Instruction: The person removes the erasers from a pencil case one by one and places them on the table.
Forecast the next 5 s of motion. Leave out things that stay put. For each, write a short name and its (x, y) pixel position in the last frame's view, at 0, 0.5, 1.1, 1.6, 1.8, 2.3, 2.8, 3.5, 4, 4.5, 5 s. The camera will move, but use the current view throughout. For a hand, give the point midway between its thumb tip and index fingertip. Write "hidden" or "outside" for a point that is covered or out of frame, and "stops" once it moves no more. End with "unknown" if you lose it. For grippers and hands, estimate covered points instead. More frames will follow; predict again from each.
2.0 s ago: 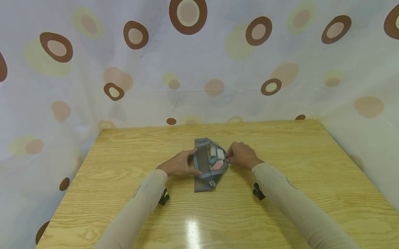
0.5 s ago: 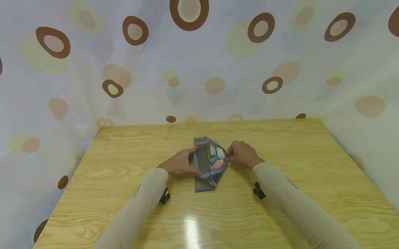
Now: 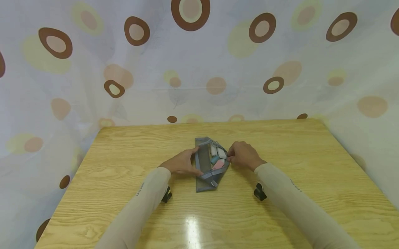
right hand: (231, 158) (231, 151) (222, 155) (219, 160) (219, 165) (221, 167) stops

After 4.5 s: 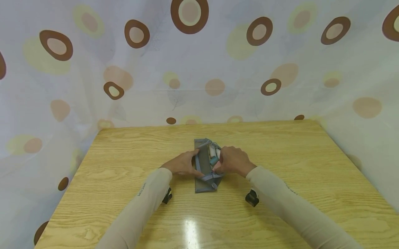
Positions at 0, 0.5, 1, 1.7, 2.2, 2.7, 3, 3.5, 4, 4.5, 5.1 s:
pink eraser: (217, 165) (217, 165) (217, 162) (219, 153) (229, 146) (243, 138) (252, 136) (261, 138) (264, 143) stops
right hand: (223, 169) (223, 168) (223, 166) (222, 157) (232, 147) (244, 139) (254, 136) (263, 137) (265, 142) (264, 145) (263, 147)

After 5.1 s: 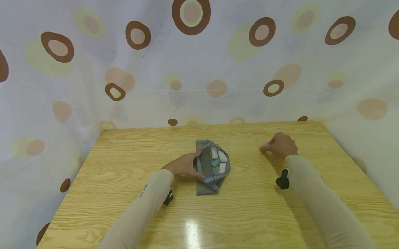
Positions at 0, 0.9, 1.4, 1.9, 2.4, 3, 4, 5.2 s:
right hand: (266, 149) (265, 149) (265, 149) (255, 139) (238, 144) (228, 158) (227, 162) (228, 157)

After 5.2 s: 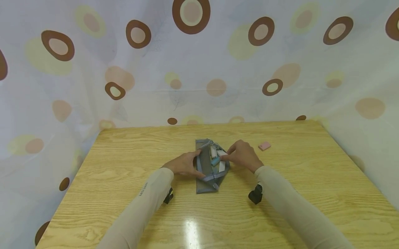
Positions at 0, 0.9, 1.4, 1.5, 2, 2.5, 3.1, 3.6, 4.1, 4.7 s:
white eraser: (222, 154) (230, 146) (237, 142) (239, 141) (242, 140) (246, 143) (247, 146) stops
right hand: (227, 156) (237, 148) (244, 144) (245, 143) (248, 142) (251, 144) (251, 148) (255, 153) stops

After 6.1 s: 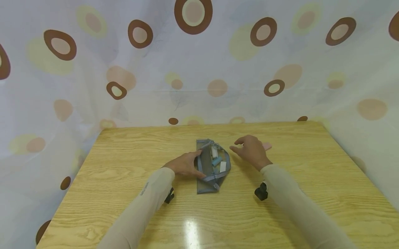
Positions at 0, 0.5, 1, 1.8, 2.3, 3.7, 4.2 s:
grayish-white sleeved eraser: (214, 151) (214, 151) (214, 151) (215, 151) (216, 151) (221, 150) (232, 146)
right hand: (236, 146) (225, 149) (220, 153) (219, 155) (219, 155) (228, 152) (240, 147)

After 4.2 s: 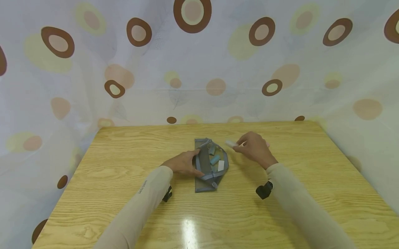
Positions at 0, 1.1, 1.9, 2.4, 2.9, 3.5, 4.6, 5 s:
grayish-white sleeved eraser: (231, 145) (243, 154) (244, 156) (244, 156) (244, 157) (247, 158) stops
right hand: (238, 146) (250, 155) (250, 160) (251, 160) (250, 161) (248, 147) (223, 155) (220, 160)

